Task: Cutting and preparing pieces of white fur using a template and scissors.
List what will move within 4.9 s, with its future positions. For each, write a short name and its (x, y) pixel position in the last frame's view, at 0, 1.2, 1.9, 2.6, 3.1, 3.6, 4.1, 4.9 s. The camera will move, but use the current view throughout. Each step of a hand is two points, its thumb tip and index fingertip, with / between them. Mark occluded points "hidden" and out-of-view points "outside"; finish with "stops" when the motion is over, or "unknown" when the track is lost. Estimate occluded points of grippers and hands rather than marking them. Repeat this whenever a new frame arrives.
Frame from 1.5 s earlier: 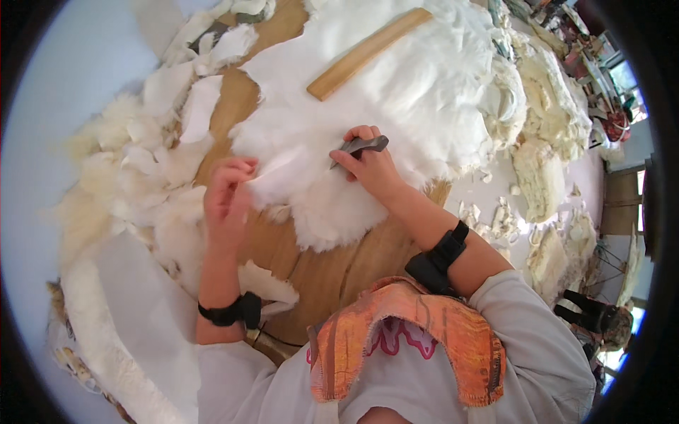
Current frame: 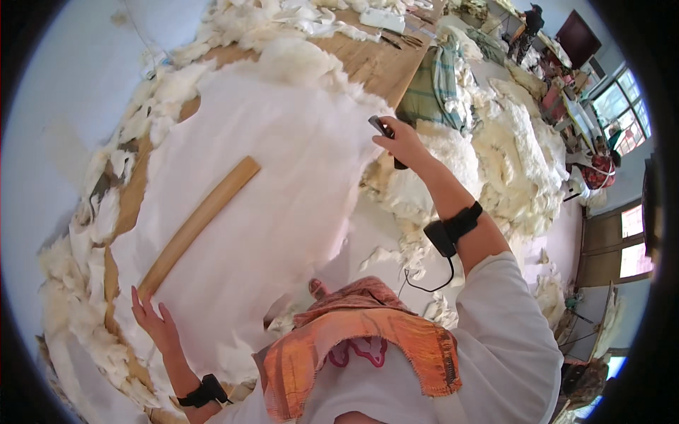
large white fur pelt: (255, 201) (244, 185) (244, 185) (244, 185) (229, 250) (230, 259) (225, 250) (224, 254)
curved wooden template: (197, 222) (188, 233) stops
metal fur-cutting knife: (386, 136) (375, 68) (375, 68) hidden hidden hidden hidden hidden
left hand: (156, 312)/(145, 297) (242, 342)/(215, 345) (299, 295)/(282, 281) outside/(204, 423) (168, 352)/(164, 350) (163, 357)/(151, 347) (161, 352)/(155, 347) (162, 351)/(158, 350)
right hand: (373, 139)/(376, 123) (379, 14)/(380, 15) (274, 258)/(266, 269) (221, 49)/(214, 44) (167, 339)/(167, 333) (169, 339)/(168, 334) (166, 346)/(160, 338) (165, 348)/(158, 345)

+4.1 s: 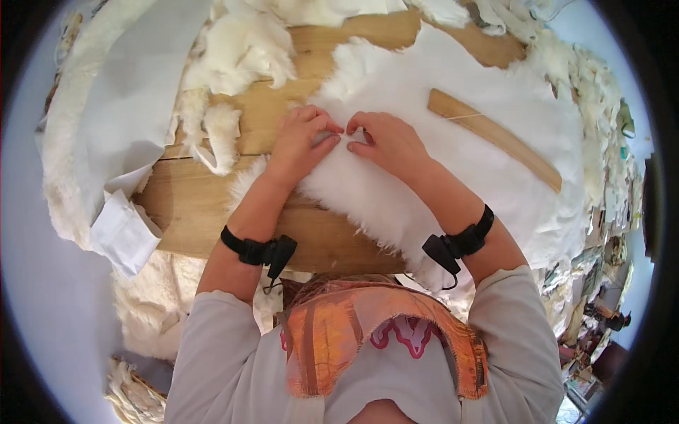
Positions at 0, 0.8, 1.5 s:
large white fur pelt: (446, 154) (442, 154) (432, 159)
needle with white thread: (345, 134) (344, 138) (564, 57)
right hand: (355, 146)/(357, 131) (352, 146)/(350, 133) (587, 55)/(569, 37)

